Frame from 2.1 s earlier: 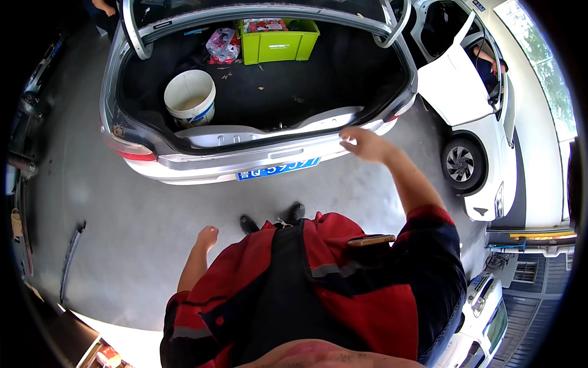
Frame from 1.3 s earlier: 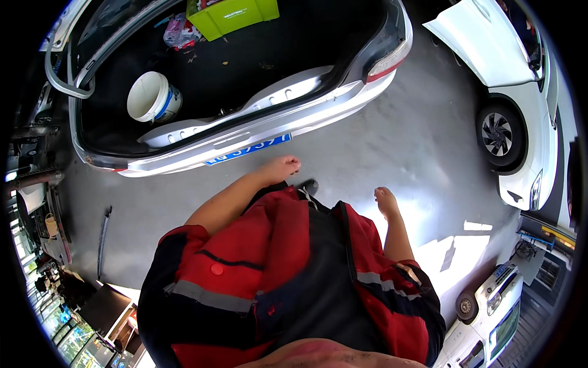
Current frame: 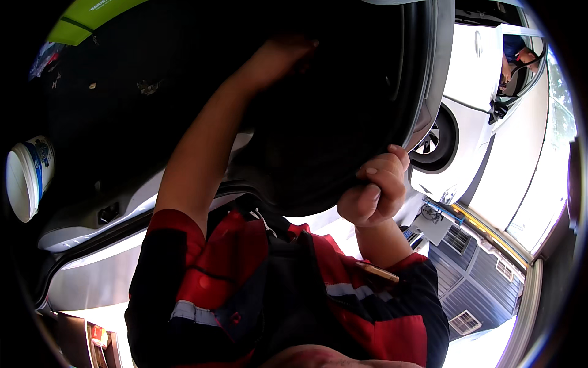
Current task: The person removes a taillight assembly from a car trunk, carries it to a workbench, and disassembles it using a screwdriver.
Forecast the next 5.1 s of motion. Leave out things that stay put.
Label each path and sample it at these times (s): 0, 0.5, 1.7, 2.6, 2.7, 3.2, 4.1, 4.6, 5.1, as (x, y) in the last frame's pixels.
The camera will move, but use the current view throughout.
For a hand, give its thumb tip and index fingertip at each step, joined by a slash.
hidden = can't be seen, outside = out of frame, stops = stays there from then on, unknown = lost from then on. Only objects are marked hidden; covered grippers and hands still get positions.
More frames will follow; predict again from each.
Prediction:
left hand: (308, 29)/(309, 38) (318, 121)/(299, 127) (314, 113)/(307, 123) (153, 96)/(145, 92) (152, 95)/(145, 90) (291, 120)/(288, 116) (296, 111)/(286, 113) (290, 111)/(281, 113) (286, 112)/(277, 114)
right hand: (368, 183)/(370, 171) (361, 181)/(369, 170) (359, 180)/(367, 166) (359, 179)/(367, 164) (359, 180)/(366, 164) (357, 174)/(363, 158) (350, 174)/(356, 158) stops

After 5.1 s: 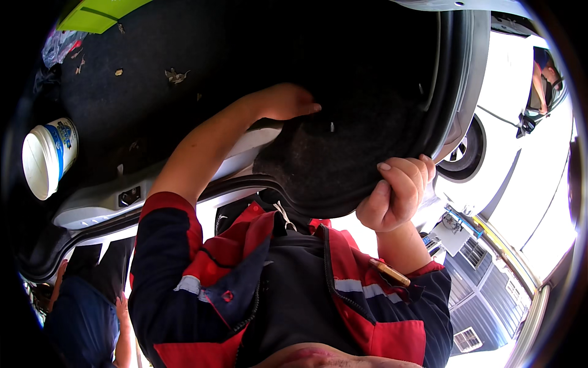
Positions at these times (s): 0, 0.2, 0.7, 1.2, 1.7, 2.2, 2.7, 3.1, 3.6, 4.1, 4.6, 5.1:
black felt trunk side liner: (340, 149) (340, 149) (340, 149) (340, 149) (340, 149) (340, 149) (340, 149) (342, 144) (345, 113) (336, 96) (299, 31) (332, 7)
left hand: (316, 111)/(306, 111) (314, 113)/(310, 112) (319, 114)/(315, 114) (318, 116)/(313, 116) (205, 65)/(203, 60) (186, 92)/(176, 83) (289, 205)/(291, 138) (282, 174)/(287, 144) (254, 122)/(251, 110) (275, 163)/(276, 136) outside outside
right hand: (376, 183)/(384, 168) (378, 183)/(384, 169) (383, 183)/(386, 168) (378, 185)/(386, 170) (380, 186)/(387, 170) (379, 184)/(385, 169) (381, 181)/(384, 168) (381, 185)/(393, 168) (383, 176)/(395, 159) (326, 130)/(357, 97) (288, 169)/(282, 133) (306, 145)/(309, 115)

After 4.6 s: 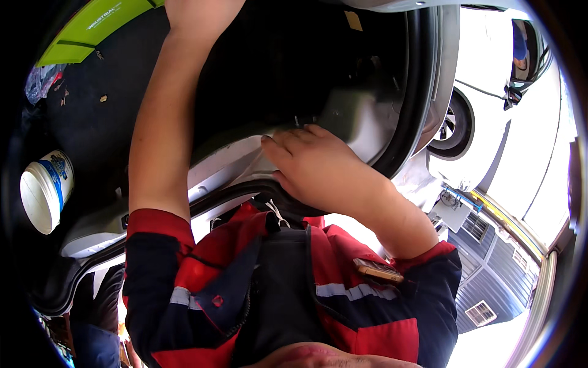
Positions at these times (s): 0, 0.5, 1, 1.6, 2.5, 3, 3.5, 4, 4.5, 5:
black felt trunk side liner: (271, 41) (299, 14) (293, 19) (281, 19) (281, 23) (284, 22) (286, 26) stops
left hand: outside outside (348, 77)/(349, 75) (368, 75)/(362, 74) (343, 78)/(347, 72) (352, 78)/(350, 74) (358, 72)/(358, 67) (348, 60)/(351, 67) (336, 60)/(346, 62) (337, 63)/(346, 66)
right hand: (277, 174)/(267, 142) (291, 149)/(290, 121) (340, 22)/outside (315, 19)/outside (303, 11)/outside (309, 11)/(314, 1) (312, 15)/(316, 0) (315, 23)/(317, 2) stops

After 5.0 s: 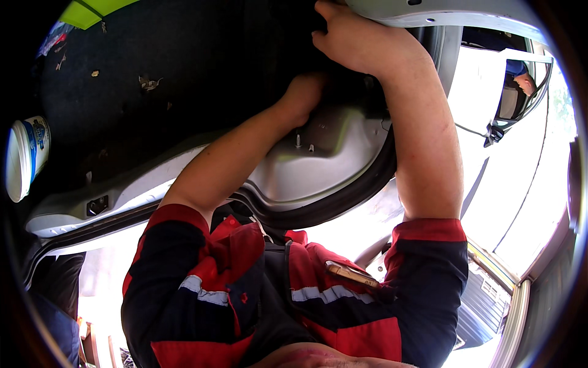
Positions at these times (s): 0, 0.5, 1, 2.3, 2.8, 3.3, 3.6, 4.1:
black felt trunk side liner: (288, 33) (289, 34) (289, 34) (209, 92) (239, 77) (277, 62) stops
left hand: (330, 80)/(339, 84) (332, 78)/(342, 81) (336, 73)/(347, 76) (168, 77)/(170, 71) unknown
right hand: (319, 32)/(330, 16) (321, 32)/(331, 17) (320, 33)/(330, 18) (348, 24)/outside (354, 23)/outside (347, 22)/outside (358, 22)/outside (352, 31)/outside

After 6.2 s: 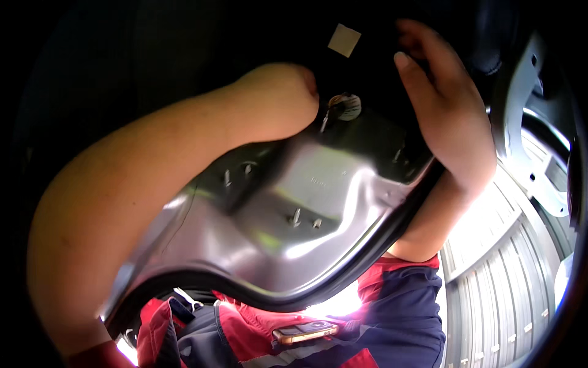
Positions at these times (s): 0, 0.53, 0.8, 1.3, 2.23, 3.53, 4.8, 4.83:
red and clear taillight assembly: hidden hidden hidden hidden (250, 203) (271, 213) stops
left hand: (312, 98)/(310, 98) (206, 162)/(204, 145) (247, 136)/(224, 150) (225, 154)/(239, 136) (229, 278)/(197, 262) (242, 278)/(209, 263) (249, 274)/(218, 262) (247, 274)/(216, 263)
right hand: (405, 58)/(404, 25) (405, 76)/(410, 25) (410, 73)/(411, 27) (418, 95)/(406, 34) (385, 151)/(375, 131) (354, 98)/(331, 84) (344, 104)/(321, 92) (346, 105)/(323, 94)

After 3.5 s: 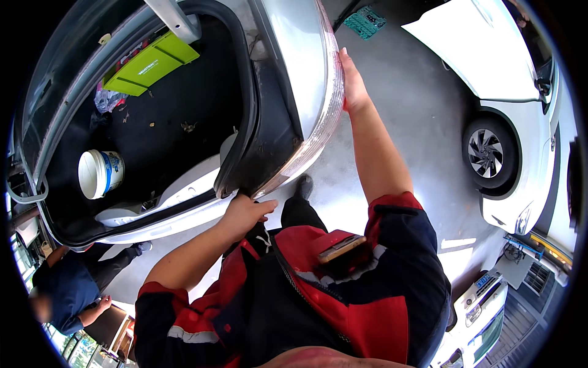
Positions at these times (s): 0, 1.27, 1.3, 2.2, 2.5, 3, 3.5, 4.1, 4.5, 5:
red and clear taillight assembly: (296, 149) (297, 153) (296, 153) (306, 162) (301, 174) (306, 166) (306, 166) (317, 154) (341, 138) (344, 145)
left hand: (275, 201)/(269, 190) (281, 200)/(270, 188) (280, 200)/(269, 187) (283, 233)/(274, 237) (276, 236)/(265, 214) (195, 262)/(198, 230) (262, 195)/(250, 183) (288, 198)/(278, 201) (353, 206)/(338, 198) (299, 132)/(297, 131)
right hand: (346, 46)/(321, 53) (345, 55)/(323, 62) (346, 55)/(323, 62) (358, 83)/(332, 88) (360, 93)/(336, 96) (438, 157)/(418, 127) (353, 118)/(364, 104) (342, 104)/(345, 94) (367, 94)/(358, 74) (369, 98)/(363, 75)

